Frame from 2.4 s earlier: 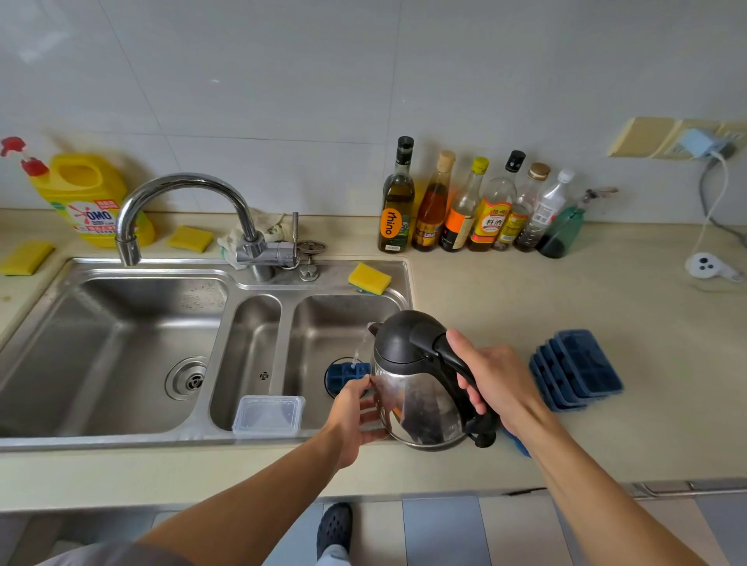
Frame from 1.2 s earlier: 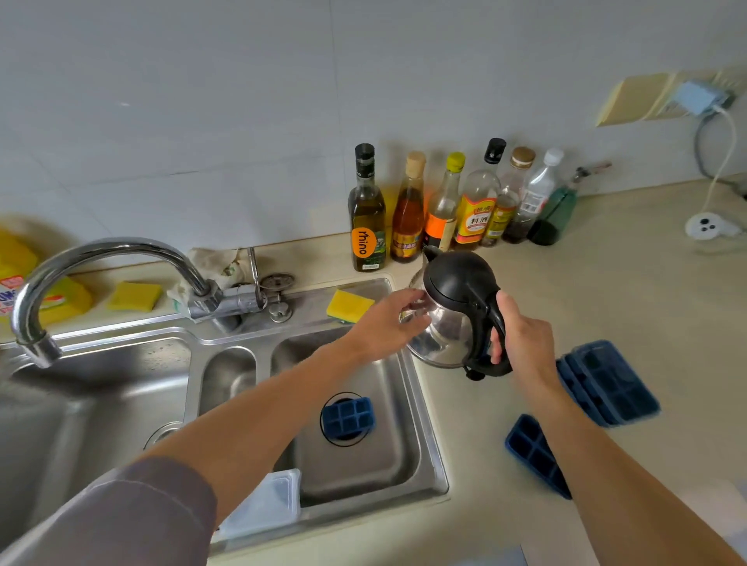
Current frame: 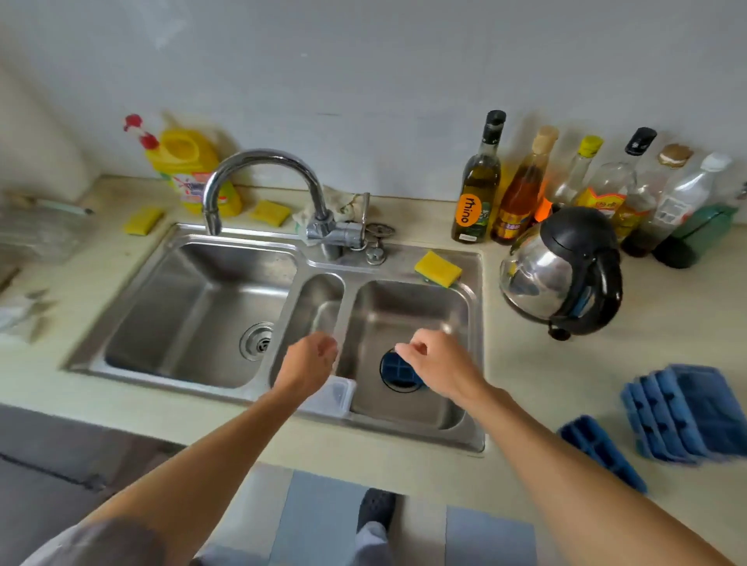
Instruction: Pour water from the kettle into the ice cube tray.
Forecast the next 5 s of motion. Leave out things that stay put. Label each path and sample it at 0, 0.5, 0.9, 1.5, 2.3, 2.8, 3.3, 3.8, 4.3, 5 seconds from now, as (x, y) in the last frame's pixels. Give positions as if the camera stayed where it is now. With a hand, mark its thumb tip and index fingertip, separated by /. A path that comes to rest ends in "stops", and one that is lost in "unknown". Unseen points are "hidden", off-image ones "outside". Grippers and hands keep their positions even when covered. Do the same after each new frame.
blue ice cube tray: (399, 371) (399, 371) (399, 371) (399, 371) (399, 371) (404, 369) (404, 350) (423, 339) (421, 318) (468, 270)
clear plastic tray lid: (330, 396) (318, 393) (324, 377) (401, 360) (404, 366) (405, 369) (405, 350) (424, 339) (422, 318) (467, 269)
left hand: (333, 348)/(337, 351) (291, 390)/(292, 381) (292, 369)/(293, 365) (374, 342)/(381, 342) (378, 359)/(382, 358) (381, 360)/(379, 363) (390, 310)/(384, 331) (410, 295)/(405, 326) (416, 269)/(407, 297) (458, 237)/(458, 267)
right hand: (400, 345)/(417, 362) (338, 398)/(345, 404) (354, 373)/(351, 368) (425, 362)/(423, 359) (423, 369)/(428, 376) (426, 373)/(420, 378) (422, 358)/(419, 359) (439, 295)/(448, 338) (427, 271)/(435, 304) (491, 242)/(487, 284)

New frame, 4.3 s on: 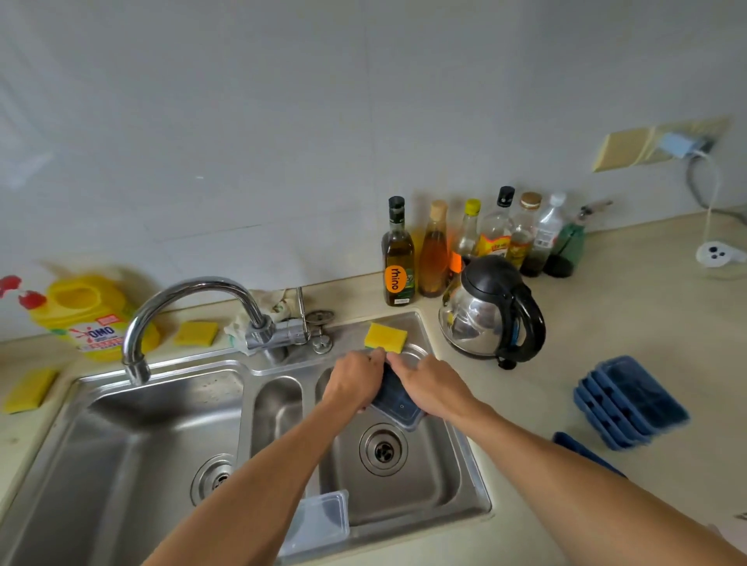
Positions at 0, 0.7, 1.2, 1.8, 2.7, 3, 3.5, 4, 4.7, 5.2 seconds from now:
blue ice cube tray: (397, 397) (422, 339) (458, 357) (443, 341) (427, 290) (426, 295) (386, 310) (507, 333) (656, 382) (657, 384)
clear plastic tray lid: (397, 396) (423, 336) (458, 354) (443, 339) (427, 288) (426, 292) (386, 307) (508, 331) (658, 379) (658, 381)
left hand: (376, 350)/(376, 380) (405, 312)/(412, 336) (443, 317)/(448, 343) (425, 301)/(437, 325) (411, 252)/(421, 273) (416, 257)/(416, 271) (360, 283)/(374, 305) (485, 307)/(485, 324) (635, 375)/(627, 375) (600, 381)/(588, 378)
right hand: (389, 351)/(403, 378) (435, 309)/(442, 344) (456, 288)/(450, 331) (431, 269)/(438, 315) (424, 212)/(431, 263) (429, 224)/(429, 269) (399, 295)/(403, 313) (535, 339)/(527, 343) (696, 391)/(691, 391) (714, 385)/(713, 402)

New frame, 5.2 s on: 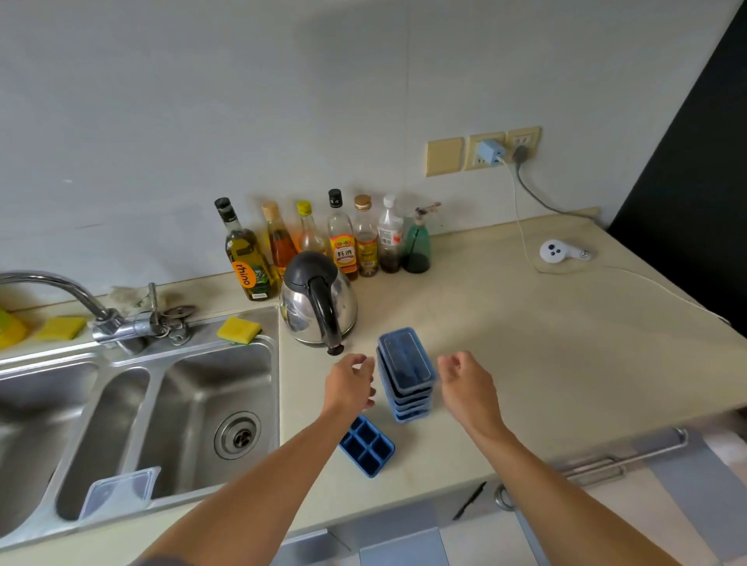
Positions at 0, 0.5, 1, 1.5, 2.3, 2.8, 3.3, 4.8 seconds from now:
steel kettle with black handle: (316, 300) (316, 300) (316, 300) (316, 300) (316, 300) (313, 299) (304, 329) (249, 427)
blue ice cube tray: (366, 446) (358, 447) (235, 418) (233, 430) (223, 433) stops
left hand: (366, 360)/(367, 358) (327, 424)/(326, 414) (198, 413)/(209, 408) (206, 429)/(212, 431) (208, 393)/(212, 395) (220, 381)/(228, 384) (242, 381)/(249, 387) (186, 444)/(215, 452)
right hand: (446, 360)/(447, 375) (379, 444)/(376, 451) (241, 406)/(241, 401) (239, 428)/(232, 420) (266, 315)/(276, 317) (316, 281)/(313, 312) (302, 321)/(297, 352) (202, 393)/(227, 430)

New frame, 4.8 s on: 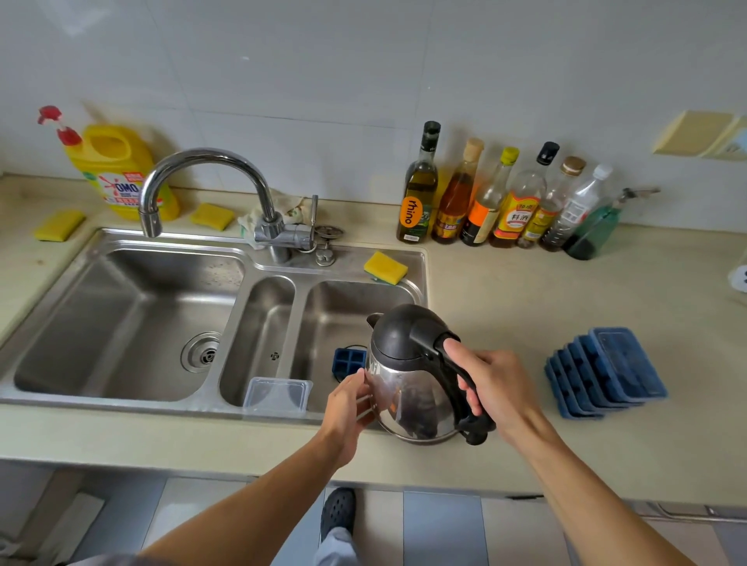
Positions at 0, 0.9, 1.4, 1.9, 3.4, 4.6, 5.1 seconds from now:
steel kettle with black handle: (420, 376) (408, 373) (411, 374) (409, 379) (436, 383) (444, 351) (469, 306)
left hand: (361, 374)/(381, 388) (352, 374)/(373, 379) (355, 379)/(374, 384) (352, 384)/(370, 389) (379, 384)/(396, 395) (385, 324)/(391, 328) (442, 283)/(442, 268)
right hand: (448, 343)/(461, 388) (427, 331)/(446, 374) (428, 331)/(449, 377) (425, 336)/(446, 378) (465, 340)/(483, 387) (489, 322)/(488, 369) (511, 290)/(497, 324)

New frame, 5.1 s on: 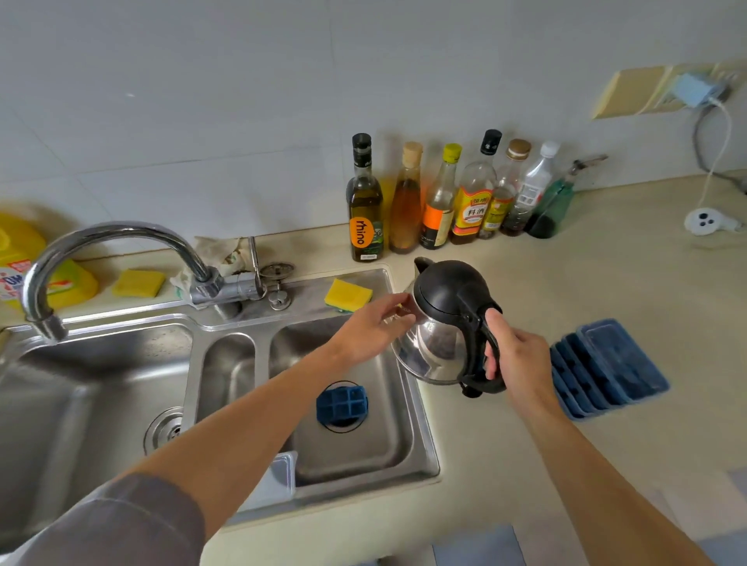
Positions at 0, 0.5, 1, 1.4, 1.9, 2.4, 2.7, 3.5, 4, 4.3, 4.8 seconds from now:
steel kettle with black handle: (447, 324) (461, 279) stops
blue ice cube tray: (342, 405) (342, 405) (342, 405) (342, 405) (342, 405) (342, 405) (342, 405) (344, 400) (351, 377) (363, 348) (353, 315)
clear plastic tray lid: (272, 482) (272, 482) (272, 482) (272, 482) (300, 442) (341, 403) (342, 402) (344, 400) (351, 375) (363, 346) (353, 313)
left hand: (412, 316)/(409, 295) (439, 278)/(429, 253) (353, 327)/(351, 322) (223, 474)/(218, 478) (256, 451)/(260, 445) (321, 415)/(316, 402) (323, 408)/(319, 399) (316, 382)/(319, 405) (330, 336)/(332, 363) (346, 294)/(339, 323) (342, 239)/(326, 266)
right hand: (488, 313)/(482, 352) (494, 268)/(486, 306) (443, 301)/(452, 309) (318, 446)/(329, 453) (325, 438)/(329, 426) (359, 404)/(360, 397) (359, 403)/(360, 395) (365, 397)/(362, 408) (369, 354)/(388, 390) (370, 301)/(377, 340) (372, 259)/(363, 310)

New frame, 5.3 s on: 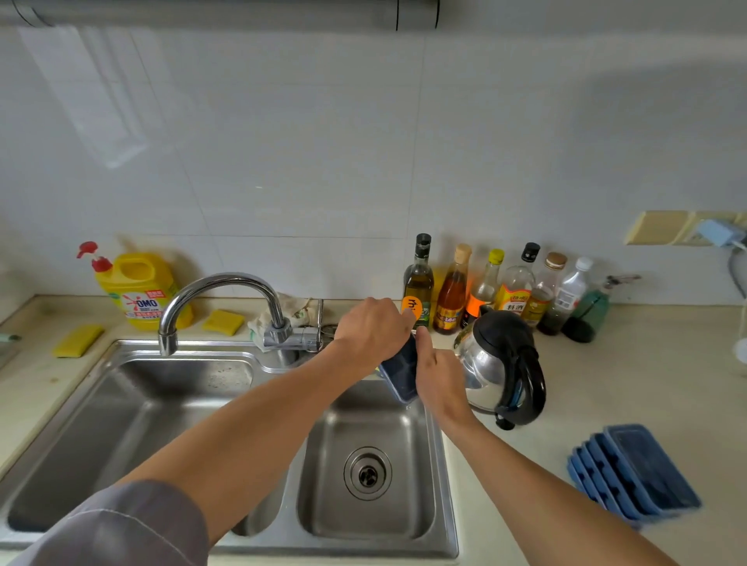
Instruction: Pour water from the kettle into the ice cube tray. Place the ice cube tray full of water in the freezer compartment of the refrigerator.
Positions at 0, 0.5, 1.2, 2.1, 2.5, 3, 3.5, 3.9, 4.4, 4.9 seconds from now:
blue ice cube tray: (651, 469) (651, 469) (651, 469) (651, 469) (651, 469) (651, 469) (691, 496) outside outside outside
blue ice cube tray: (400, 368) (393, 362) (392, 372) (575, 419) (663, 458) (636, 453) (664, 454) outside outside outside
clear plastic tray lid: (400, 366) (393, 361) (392, 370) (575, 415) (663, 453) (635, 449) (663, 450) outside outside outside
stack of blue ice cube trays: (605, 480) (605, 480) (605, 480) (605, 480) (605, 480) (605, 480) (629, 512) outside outside outside
left hand: (400, 312)/(385, 324) (388, 303)/(375, 323) (361, 335)/(372, 365) (545, 383)/(531, 396) (637, 444)/(630, 424) (602, 438)/(573, 459) (644, 436)/(648, 469) outside outside outside
right hand: (420, 328)/(406, 361) (406, 322)/(401, 361) (410, 320)/(411, 365) (603, 421)/(603, 429) (693, 471)/(695, 483) (685, 447)/(656, 472) (703, 451)/(647, 462) outside outside outside

